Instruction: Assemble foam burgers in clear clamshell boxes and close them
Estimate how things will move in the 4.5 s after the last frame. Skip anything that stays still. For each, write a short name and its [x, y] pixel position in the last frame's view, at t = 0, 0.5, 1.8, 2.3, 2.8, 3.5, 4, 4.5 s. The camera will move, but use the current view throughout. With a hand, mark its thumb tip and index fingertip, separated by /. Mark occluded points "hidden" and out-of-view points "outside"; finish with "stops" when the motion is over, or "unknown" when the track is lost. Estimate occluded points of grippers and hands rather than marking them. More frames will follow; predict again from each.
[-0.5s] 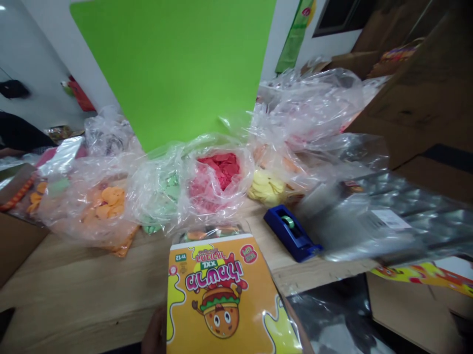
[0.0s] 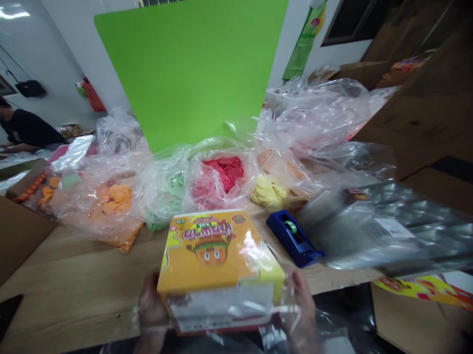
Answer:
filled yellow burger carton: [218, 270] [206, 231] stops
clear plastic wrapping sleeve: [218, 290] [209, 205] [240, 186] [223, 207] [220, 213] [201, 230] stops

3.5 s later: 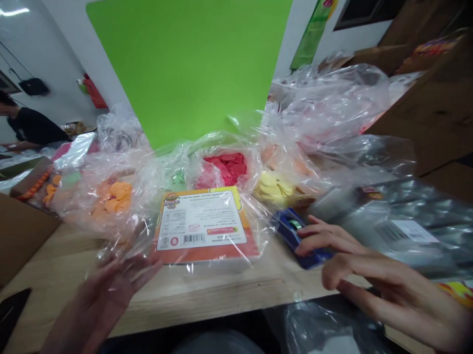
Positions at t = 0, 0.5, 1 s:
left hand: [124, 261]/[125, 260] [143, 239]/[146, 234] [134, 218]/[134, 225]
right hand: [330, 286]/[331, 297] [279, 237]/[272, 237] [262, 203]/[243, 205]

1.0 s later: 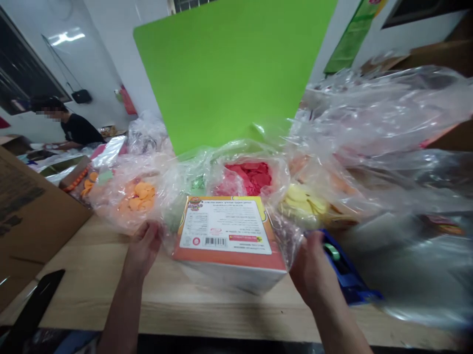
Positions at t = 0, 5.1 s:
clear plastic wrapping sleeve: [225, 241] [68, 260]
left hand: [159, 220]/[158, 227] [194, 193]/[191, 166]

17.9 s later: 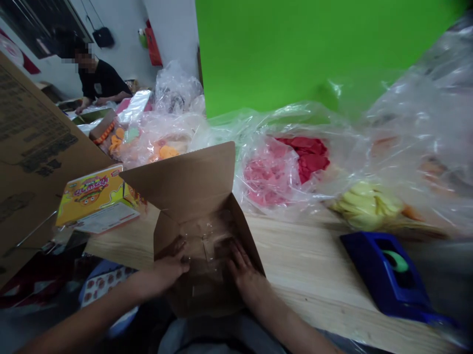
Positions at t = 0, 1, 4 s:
right hand: [235, 268]/[226, 258] [207, 245]/[218, 222] [339, 275]/[320, 264]

